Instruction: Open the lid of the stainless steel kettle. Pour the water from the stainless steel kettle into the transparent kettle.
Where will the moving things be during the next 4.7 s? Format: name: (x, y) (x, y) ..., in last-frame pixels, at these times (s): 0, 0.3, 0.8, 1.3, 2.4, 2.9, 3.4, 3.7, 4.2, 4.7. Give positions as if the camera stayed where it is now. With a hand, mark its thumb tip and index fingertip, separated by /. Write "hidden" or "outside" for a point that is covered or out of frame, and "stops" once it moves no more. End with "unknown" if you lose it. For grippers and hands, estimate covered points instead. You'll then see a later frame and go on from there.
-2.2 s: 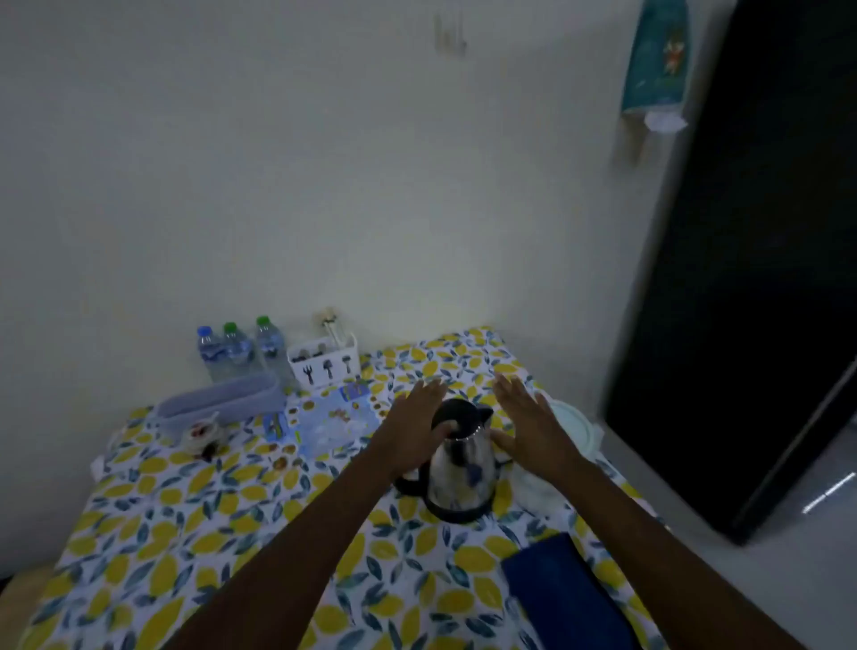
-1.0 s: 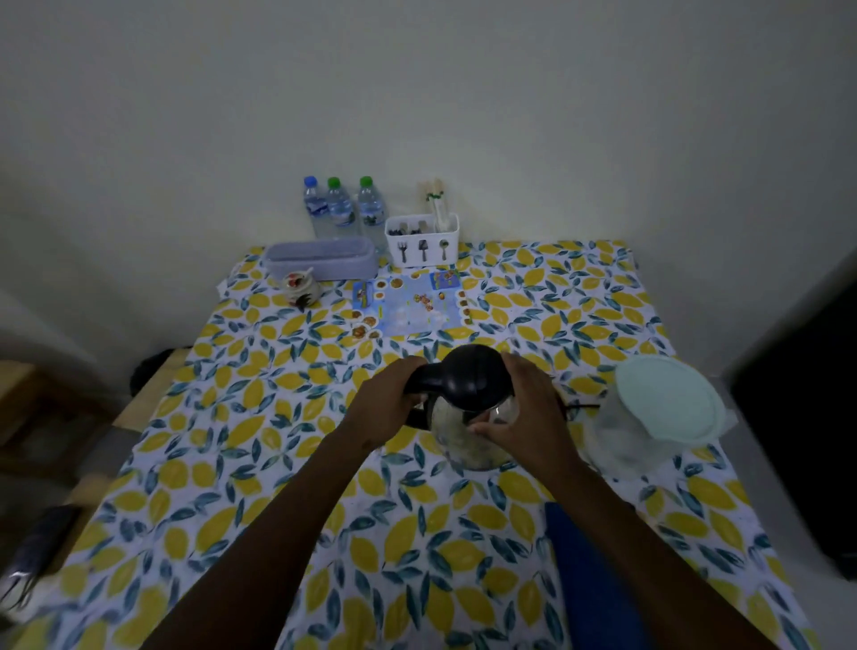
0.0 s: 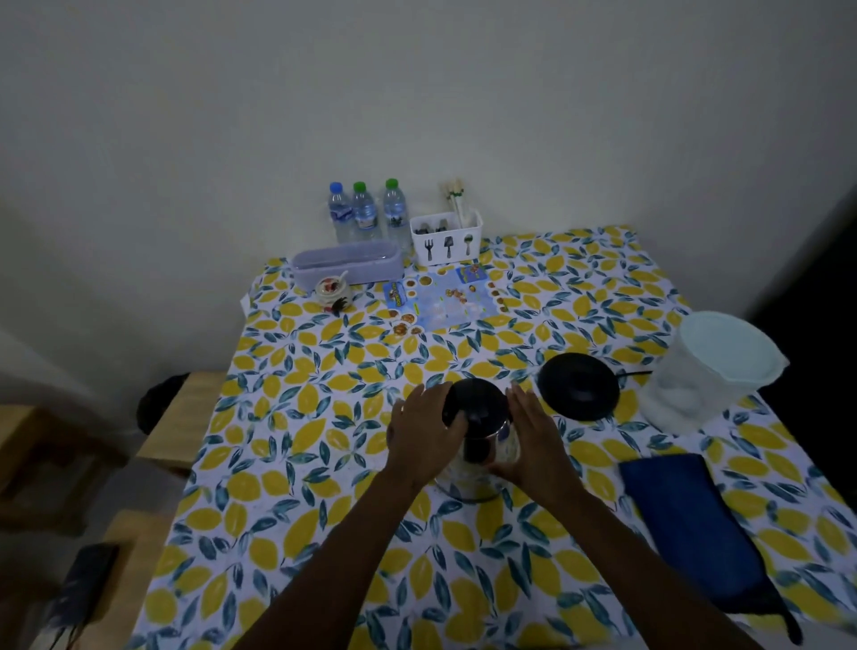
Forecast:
transparent pitcher with mint lid: (708, 373) (708, 373) (708, 373) (708, 373) (713, 371) (694, 362) (592, 368) (574, 375) (575, 365) (572, 365)
left hand: (468, 412)/(447, 387) (488, 403)/(453, 380) (381, 401)/(392, 386) (547, 389)/(528, 352) (711, 391)/(733, 342) (702, 415)/(712, 340) (630, 426)/(604, 334) (597, 408)/(566, 329) (589, 391)/(533, 322) (584, 390)/(523, 326)
right hand: (476, 467)/(509, 397) (476, 463)/(508, 389) (480, 468)/(508, 392) (599, 422)/(633, 370) (757, 340)/(745, 363) (737, 331)/(731, 344) (629, 314)/(624, 332) (583, 312)/(610, 336) (554, 307)/(598, 307) (540, 307)/(585, 307)

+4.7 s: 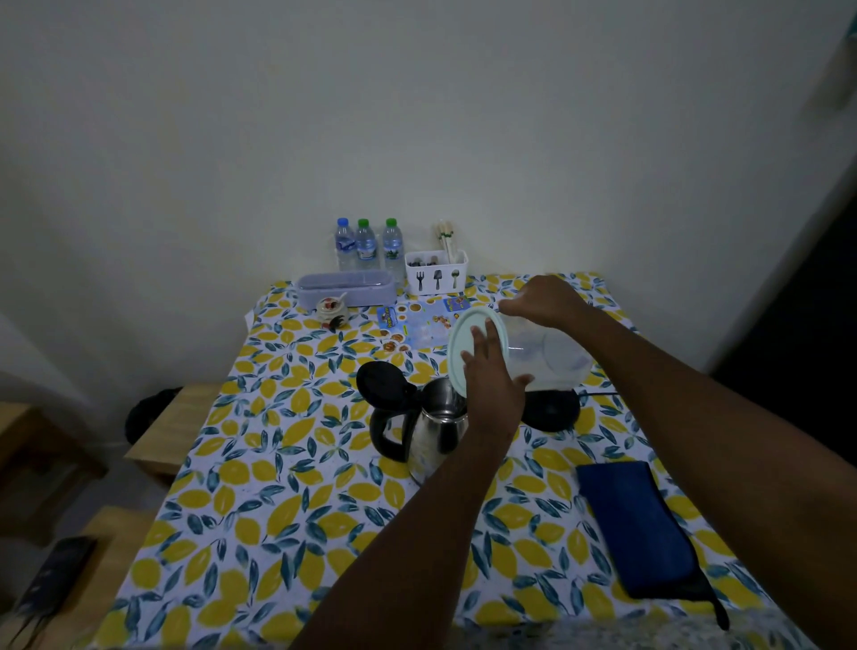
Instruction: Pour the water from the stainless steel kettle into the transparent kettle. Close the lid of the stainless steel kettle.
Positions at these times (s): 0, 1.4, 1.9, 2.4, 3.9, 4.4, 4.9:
stainless steel kettle with black lid and handle: (437, 432) (437, 432) (437, 432) (437, 432) (437, 432) (452, 437) (454, 438)
transparent pitcher with mint lid: (522, 354) (524, 371) (612, 378) (637, 383) (650, 386) stops
left hand: (532, 376)/(486, 323) (544, 395)/(538, 334) (631, 401)/(649, 350) (666, 398)/(672, 362) (398, 406)/(362, 374) (455, 406)/(459, 381) (457, 420)/(473, 392)
right hand: (501, 311)/(534, 310) (550, 328)/(570, 342) (657, 348)/(664, 364) (682, 362)/(682, 373) (459, 447)/(491, 390) (458, 441)/(486, 398) (473, 448)/(496, 396)

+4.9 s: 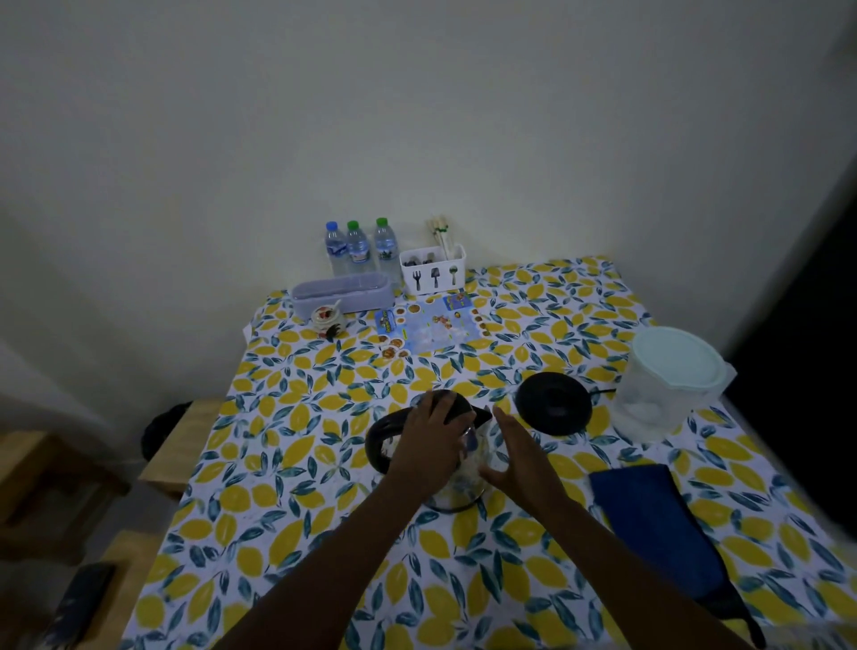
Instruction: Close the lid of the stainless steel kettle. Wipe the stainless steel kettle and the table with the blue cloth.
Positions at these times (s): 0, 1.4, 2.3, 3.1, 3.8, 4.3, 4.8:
stainless steel kettle with black lid and handle: (455, 454) (457, 442) (437, 451) (448, 444) stops
blue cloth: (662, 536) (621, 482) (460, 427) (487, 419) (461, 453) (464, 467) (460, 481)
left hand: (454, 439)/(469, 407) (572, 459)/(566, 438) (432, 422)/(417, 410) (447, 423)/(428, 397) (445, 423)/(421, 399) stops
right hand: (474, 467)/(495, 409) (618, 471)/(608, 433) (440, 382)/(443, 386) (467, 390)/(457, 398) (416, 471)/(480, 448) (448, 473)/(487, 436) (444, 488)/(485, 453)

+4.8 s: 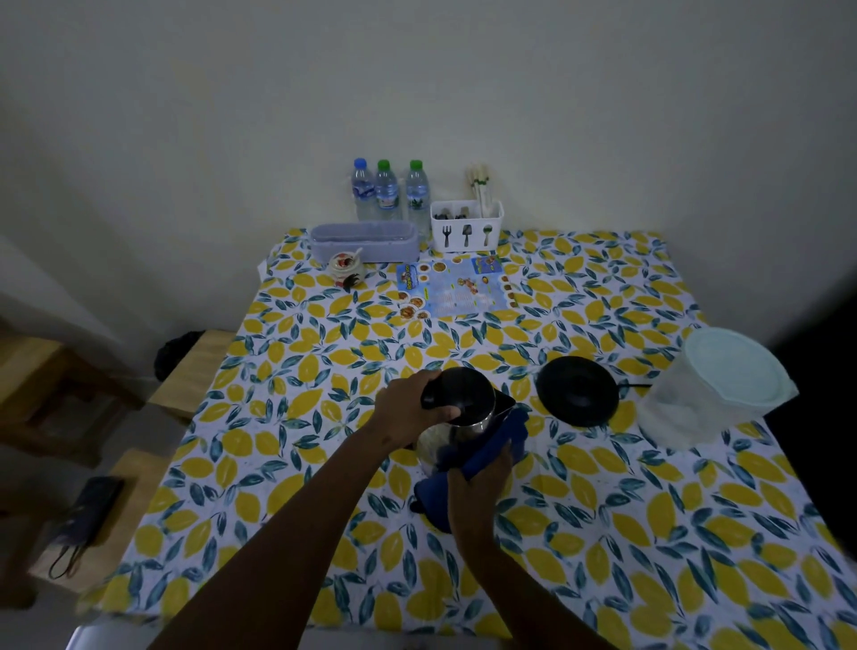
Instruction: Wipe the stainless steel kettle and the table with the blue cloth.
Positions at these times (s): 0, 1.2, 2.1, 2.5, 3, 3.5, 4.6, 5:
stainless steel kettle with black lid and handle: (457, 428) (471, 379) stops
blue cloth: (471, 466) (536, 454) (467, 515) (451, 514) (511, 508) (548, 473) (480, 495) (550, 547)
left hand: (458, 410)/(437, 369) (433, 367)/(427, 353) (393, 537)/(363, 480) (394, 536)/(363, 478) (435, 540)/(415, 475) (464, 564)/(437, 485) (423, 571)/(398, 505) (440, 565)/(419, 504)
right hand: (453, 471)/(501, 440) (492, 457)/(515, 421) (428, 522)/(419, 490) (416, 526)/(406, 493) (479, 513)/(473, 481) (518, 456)/(527, 431) (452, 503)/(449, 472) (529, 574)/(521, 528)

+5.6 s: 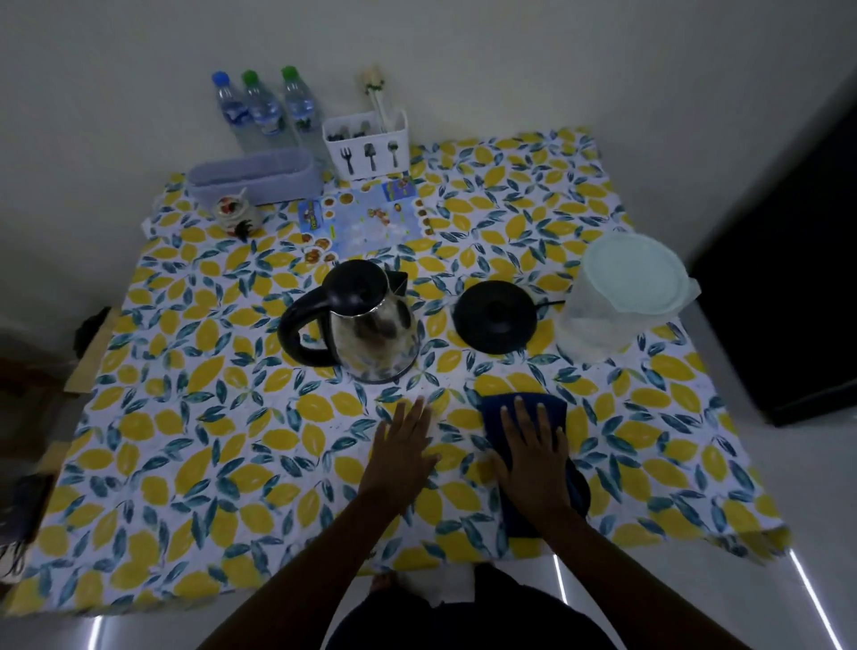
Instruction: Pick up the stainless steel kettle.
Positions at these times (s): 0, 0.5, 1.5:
stainless steel kettle with black lid and handle: (368, 324) (364, 324) (477, 283)
left hand: (442, 449)/(426, 403) (312, 350)/(297, 313) (421, 264)/(424, 255)
right hand: (488, 448)/(507, 414) (355, 347)/(372, 276) (462, 279)/(489, 205)

